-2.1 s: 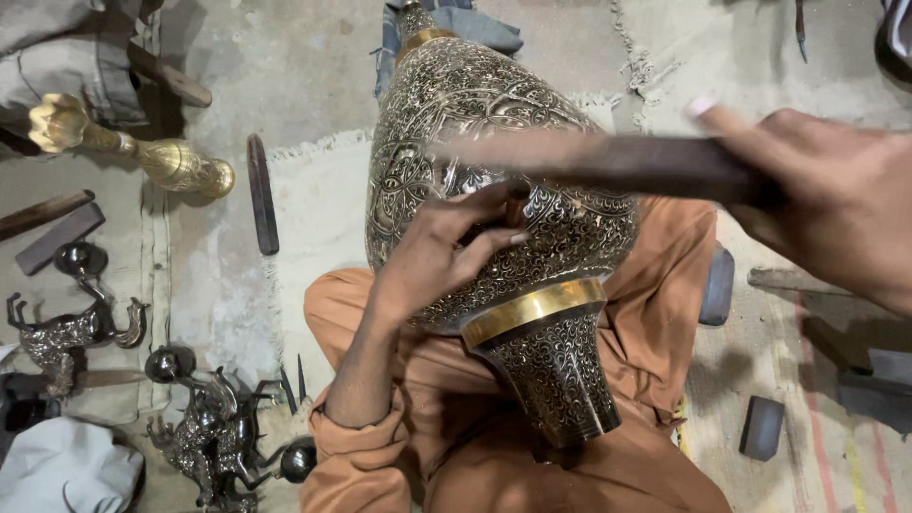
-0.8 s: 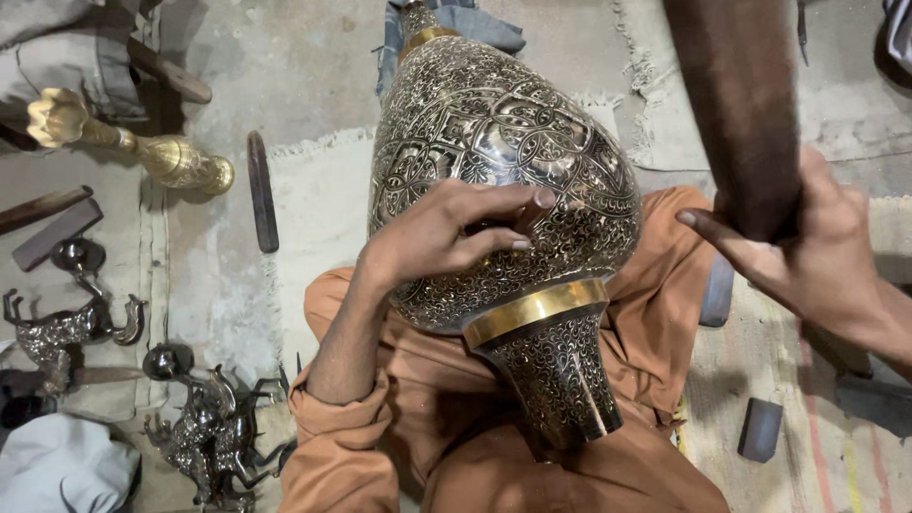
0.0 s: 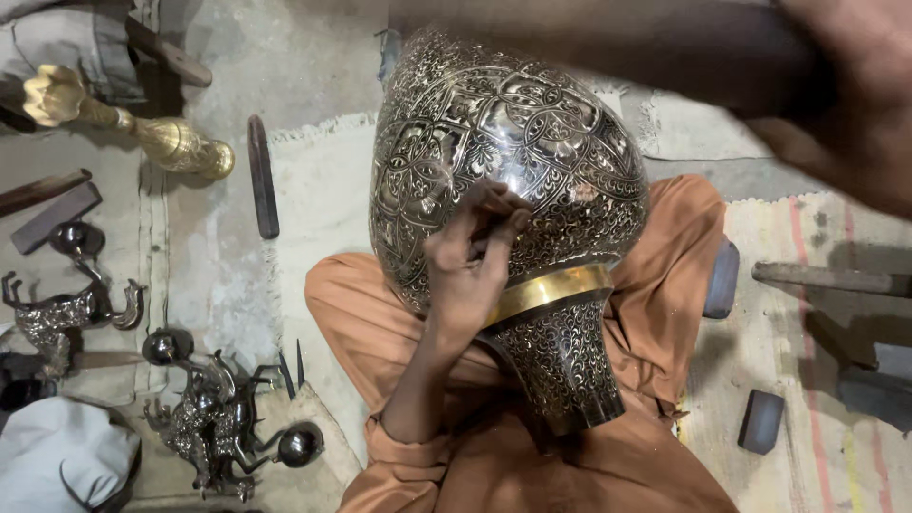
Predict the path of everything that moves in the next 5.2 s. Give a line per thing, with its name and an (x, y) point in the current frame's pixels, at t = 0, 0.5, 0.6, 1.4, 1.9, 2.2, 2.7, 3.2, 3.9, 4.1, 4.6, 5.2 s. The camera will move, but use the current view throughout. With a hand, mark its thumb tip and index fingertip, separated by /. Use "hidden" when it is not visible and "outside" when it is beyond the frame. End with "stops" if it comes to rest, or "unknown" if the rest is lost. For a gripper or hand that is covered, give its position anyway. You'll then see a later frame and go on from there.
dark wooden mallet stick: (627, 40) (630, 111) (701, 96) (834, 141) (729, 185) (840, 192) (753, 136) (762, 208) (711, 156) (647, 171) (767, 156) (677, 164)
small wooden-handled chisel: (492, 217) (427, 199) (396, 205) (481, 186) (547, 184) (552, 188) (554, 185) (550, 187) (525, 197) (522, 203) (515, 202) (525, 205)
left hand: (514, 214)/(506, 188) (464, 206)/(449, 186) (434, 214)/(410, 191) (499, 200)/(487, 158) (525, 211)/(574, 172) (529, 219)/(586, 170) (527, 214)/(578, 168) (524, 211)/(567, 181) (514, 227)/(545, 185) (509, 223)/(544, 187) (496, 219)/(533, 189) (506, 228)/(539, 194)
right hand: (710, 94)/(691, 41) (776, 135)/(769, 45) (772, 193)/(792, 106) (777, 266)/(826, 230) (769, 251)/(833, 212) (755, 229)/(835, 196) (782, 204)/(796, 190) (729, 216)/(750, 211) (762, 225)/(817, 174) (752, 220)/(758, 170) (714, 222)/(758, 179) (732, 237)/(751, 187)

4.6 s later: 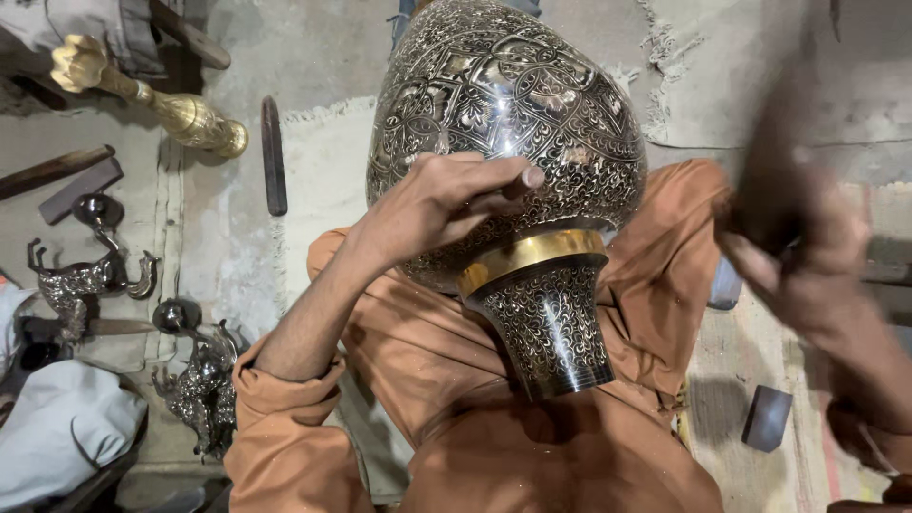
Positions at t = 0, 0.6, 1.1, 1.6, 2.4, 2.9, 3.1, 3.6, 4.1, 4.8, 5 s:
dark wooden mallet stick: (777, 143) (687, 154) (758, 178) (637, 154) (572, 167) (522, 58) (484, 129) (509, 146) (638, 160) (593, 195) (586, 189)
small wooden-handled chisel: (519, 187) (529, 190) (535, 195) (474, 187) (472, 228) (469, 204) (467, 208) (469, 212) (479, 208) hidden hidden
left hand: (500, 204)/(537, 173) (510, 213)/(543, 178) (504, 210)/(539, 188) (503, 188)/(499, 183) (495, 195)/(488, 194) (492, 192)/(487, 191) (496, 190)/(489, 181) (500, 199)/(489, 185) (496, 209)/(503, 172) (491, 217)/(514, 189) (492, 218)/(514, 191)
right hand: (721, 212)/(765, 165) (742, 231)/(761, 178) (736, 229)/(779, 200) (747, 195)/(716, 149) (730, 136)/(665, 98) (689, 138)/(622, 104) (698, 124)/(621, 83) (689, 151)/(609, 107) (753, 200)/(724, 148) (716, 202)/(721, 163) (708, 205)/(729, 176)

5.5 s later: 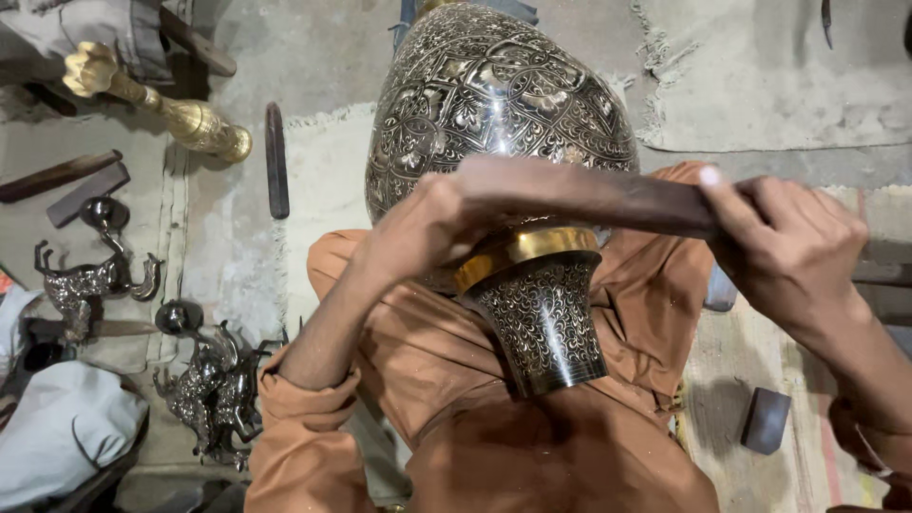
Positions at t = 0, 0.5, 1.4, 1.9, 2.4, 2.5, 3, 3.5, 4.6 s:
dark wooden mallet stick: (598, 198) (631, 169) (855, 156) (608, 193) (583, 193) (597, 187) (621, 160) (611, 153) (570, 185)
small wooden-handled chisel: hidden (517, 214) (512, 215) hidden hidden hidden (494, 219) (491, 221) hidden
left hand: (498, 221)/(519, 201) (520, 221)/(529, 191) (507, 228)/(518, 196) (500, 226)/(514, 202) (495, 225)/(511, 200) (498, 227)/(507, 204) (495, 229)/(503, 209) (498, 232)/(501, 222) (500, 221)/(504, 207)
right hand: (707, 221)/(704, 175) (715, 210)/(715, 170) (757, 200)/(778, 196) (745, 214)/(737, 182) (735, 210)/(735, 174) (724, 209)/(738, 176) (724, 189)/(758, 118) (700, 193)/(695, 127) (721, 178)/(698, 127)

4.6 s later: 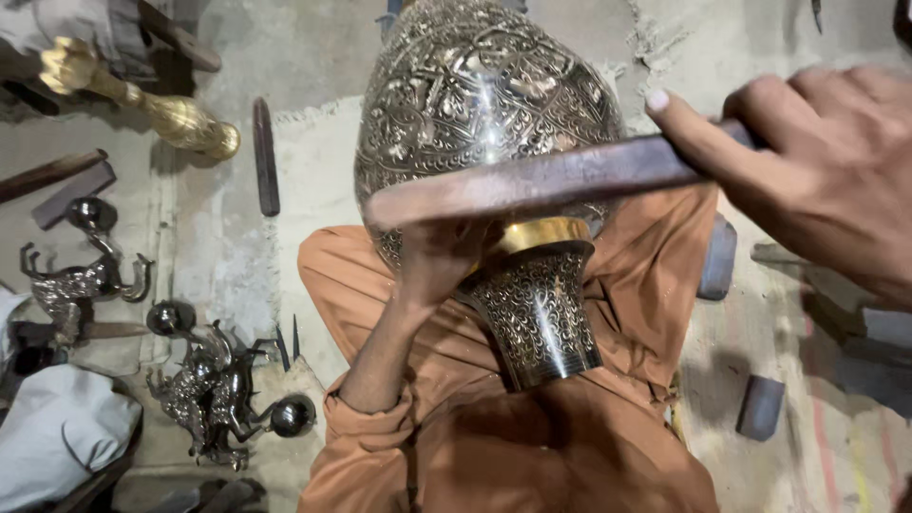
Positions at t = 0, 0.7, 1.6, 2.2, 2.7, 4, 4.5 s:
dark wooden mallet stick: (563, 177) (564, 181) (567, 140) (586, 132) (654, 126) (585, 195) (458, 210)
small wooden-handled chisel: hidden hidden (479, 213) (483, 213) (452, 216) (470, 245) (472, 237)
left hand: (493, 215)/(497, 200) (484, 222)/(484, 210) (487, 208)/(494, 202) (482, 224)/(491, 204) (482, 205)/(471, 189) (496, 209)/(494, 204) (495, 224)/(491, 219)
right hand: (713, 166)/(689, 116) (719, 187)/(699, 108) (712, 157)/(684, 90) (672, 168)/(664, 140) (723, 198)/(733, 134) (727, 175)/(663, 159) (745, 143)/(740, 79)

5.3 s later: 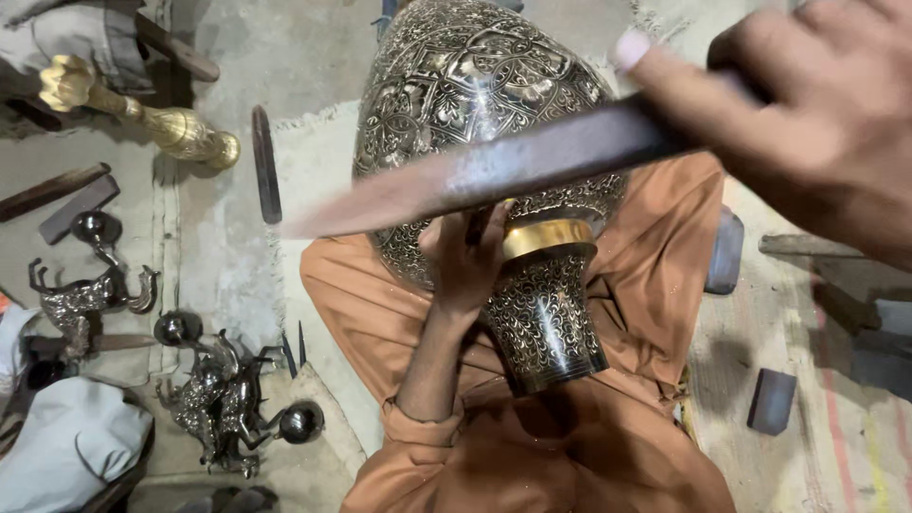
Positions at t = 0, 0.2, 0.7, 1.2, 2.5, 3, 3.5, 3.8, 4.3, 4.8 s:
dark wooden mallet stick: (527, 161) (549, 165) (552, 172) (550, 172) (555, 195) (623, 115) (511, 192) (441, 181) (553, 161) (531, 161)
left hand: (503, 206)/(489, 206) (501, 211)/(492, 210) (503, 210)/(490, 205) (501, 212)/(496, 218) (502, 224)/(500, 222) (506, 181)/(493, 172) (491, 207)/(486, 211) (491, 208)/(488, 211) (500, 204)/(495, 205) (511, 196)/(495, 201)
right hand: (686, 121)/(630, 83) (694, 118)/(605, 89) (702, 126)/(630, 96) (705, 124)/(640, 91) (687, 141)/(638, 116) (749, 109)/(697, 64) (681, 108)/(614, 74) (678, 115)/(615, 50) (715, 110)/(626, 82) (706, 89)/(627, 82)

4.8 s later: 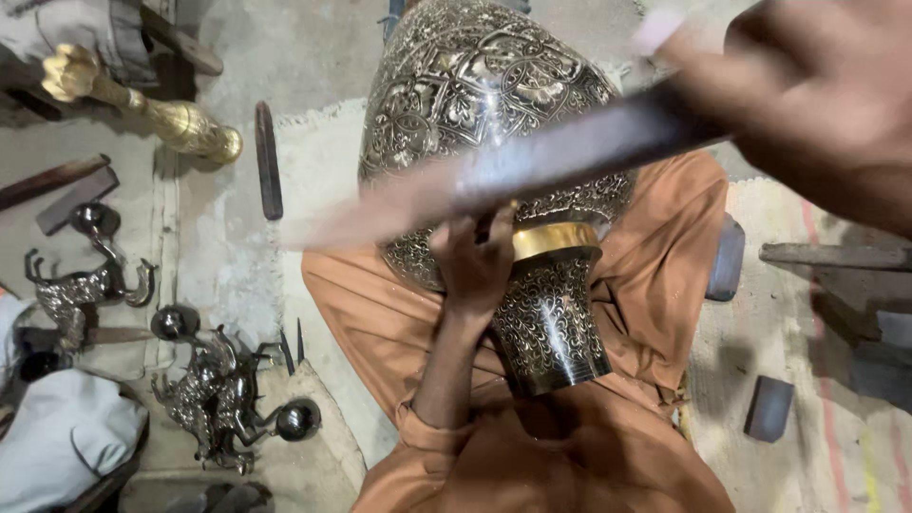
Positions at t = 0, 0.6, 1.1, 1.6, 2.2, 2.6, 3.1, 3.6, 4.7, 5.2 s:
dark wooden mallet stick: (534, 164) (511, 93) (547, 158) (826, 35) (539, 124) (649, 77) (637, 86) (568, 125) (550, 81) (543, 132)
small wooden-handled chisel: (483, 227) (489, 207) (482, 225) (493, 199) (497, 199) (449, 197) (476, 190) (477, 212) (471, 188) (473, 212)
left hand: (513, 198)/(496, 203) (511, 198)/(499, 196) (517, 198)/(511, 198) (519, 192)/(509, 177) (514, 195)/(509, 188) (490, 172)/(468, 150) (509, 176)/(504, 169) (511, 183)/(498, 173) stops
right hand: (710, 96)/(632, 88) (698, 106)/(649, 68) (710, 102)/(656, 72) (701, 106)/(690, 62) (692, 130)/(647, 72) (790, 121)/(807, 29) (797, 68)/(756, 20) (716, 69)/(642, 27) (679, 61)/(674, 29) (646, 54)/(663, 36)

